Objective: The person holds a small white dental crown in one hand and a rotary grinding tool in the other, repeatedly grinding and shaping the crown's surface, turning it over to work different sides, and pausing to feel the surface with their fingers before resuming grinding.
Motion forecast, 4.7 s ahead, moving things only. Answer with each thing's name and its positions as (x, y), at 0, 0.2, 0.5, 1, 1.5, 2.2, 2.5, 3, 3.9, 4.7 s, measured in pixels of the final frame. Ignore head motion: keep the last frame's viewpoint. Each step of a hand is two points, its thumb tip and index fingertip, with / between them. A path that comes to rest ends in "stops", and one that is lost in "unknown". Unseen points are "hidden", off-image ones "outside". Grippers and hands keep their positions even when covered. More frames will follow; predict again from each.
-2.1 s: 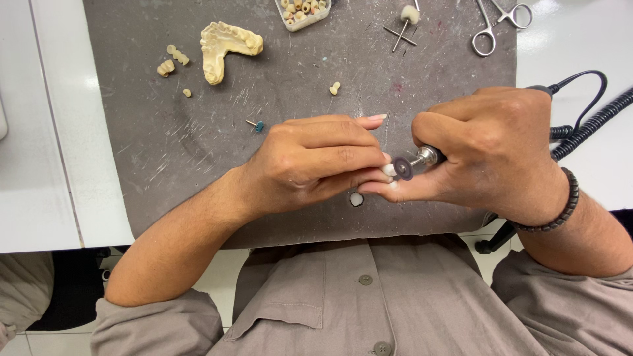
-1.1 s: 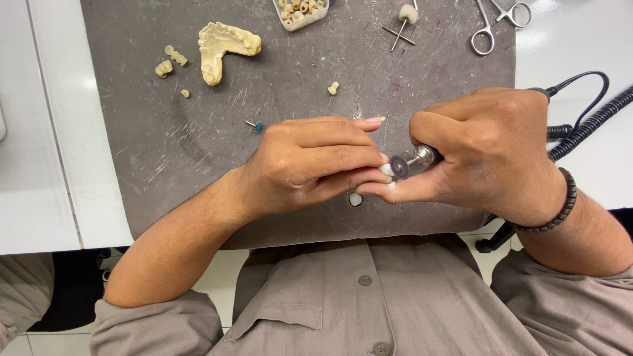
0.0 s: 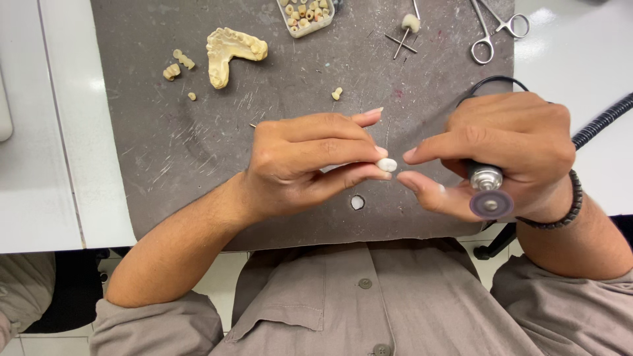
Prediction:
small white dental crown: (387, 165) (387, 164) (388, 161) (387, 163) (386, 155) (387, 145) (385, 147) (382, 146) (376, 132) (378, 131)
corded rotary grinding tool with disc: (486, 177) (482, 182) (480, 182) (477, 187) (469, 184) (471, 173) (470, 171) (462, 171) (451, 163) (453, 157)
left hand: (381, 173)/(380, 155) (379, 172)/(381, 154) (379, 170)/(386, 147) (376, 174)/(383, 155) (369, 162)/(380, 147) (378, 164)/(383, 134) (372, 160)/(382, 139) (370, 159)/(371, 145) (364, 142)/(366, 123) (374, 143)/(376, 126)
right hand: (407, 169)/(420, 153) (399, 170)/(406, 153) (399, 167)/(407, 150) (397, 165)/(404, 149) (394, 156)/(400, 140) (399, 146)/(403, 130) (399, 144)/(402, 128) (393, 144)/(391, 126) (381, 145)/(388, 120) (387, 132)/(388, 112)

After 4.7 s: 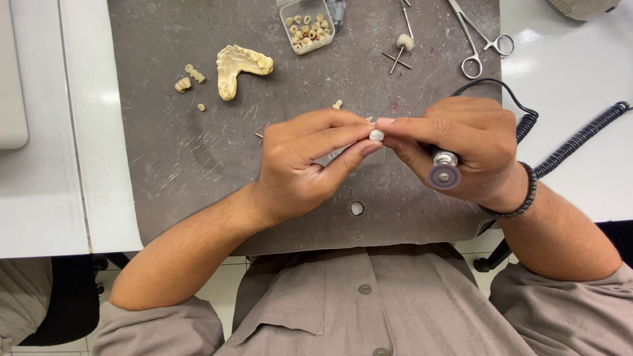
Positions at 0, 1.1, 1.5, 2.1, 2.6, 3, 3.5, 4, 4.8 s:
small white dental crown: (377, 135) (384, 152) (384, 154) (384, 155) (385, 156) (385, 157) (385, 157) stops
corded rotary grinding tool with disc: (445, 158) (417, 145) (416, 147) (417, 147) (419, 149) (418, 150) stops
left hand: (373, 146)/(375, 131) (376, 164)/(377, 138) (378, 168)/(379, 139) (380, 170)/(380, 142) (384, 174)/(382, 145) (385, 173)/(382, 144) (384, 176)/(379, 148) (379, 173)/(379, 149) (374, 173)/(379, 151)
right hand: (385, 137)/(386, 119) (372, 177)/(437, 152) (372, 180)/(436, 153) (373, 183)/(435, 154) (376, 184)/(436, 156) (376, 185)/(438, 156) (376, 186)/(438, 158) (378, 192)/(444, 160) (379, 195)/(442, 161)

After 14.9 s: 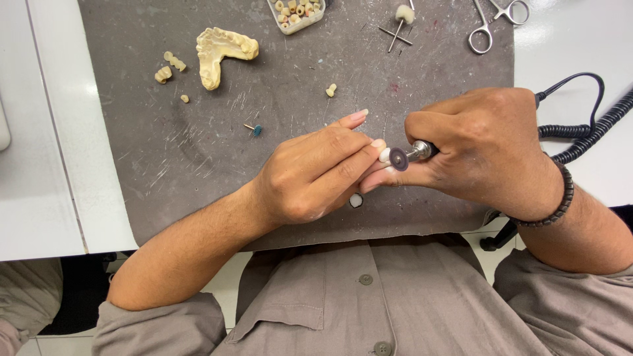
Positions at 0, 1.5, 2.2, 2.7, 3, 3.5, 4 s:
small white dental crown: (385, 155) (377, 143) (380, 141) (393, 156) stops
corded rotary grinding tool with disc: (422, 150) (460, 166) (466, 159) (436, 149) (430, 150) stops
left hand: (385, 171)/(378, 147) (363, 145)/(391, 154) (373, 152)/(400, 135) (384, 169)/(399, 143) (384, 173)/(399, 147) (383, 174)/(397, 154) (384, 173)/(399, 152)
right hand: (378, 190)/(444, 152) (382, 150)/(394, 131) (392, 139)/(398, 128) (377, 182)/(456, 145) (374, 189)/(458, 148) stops

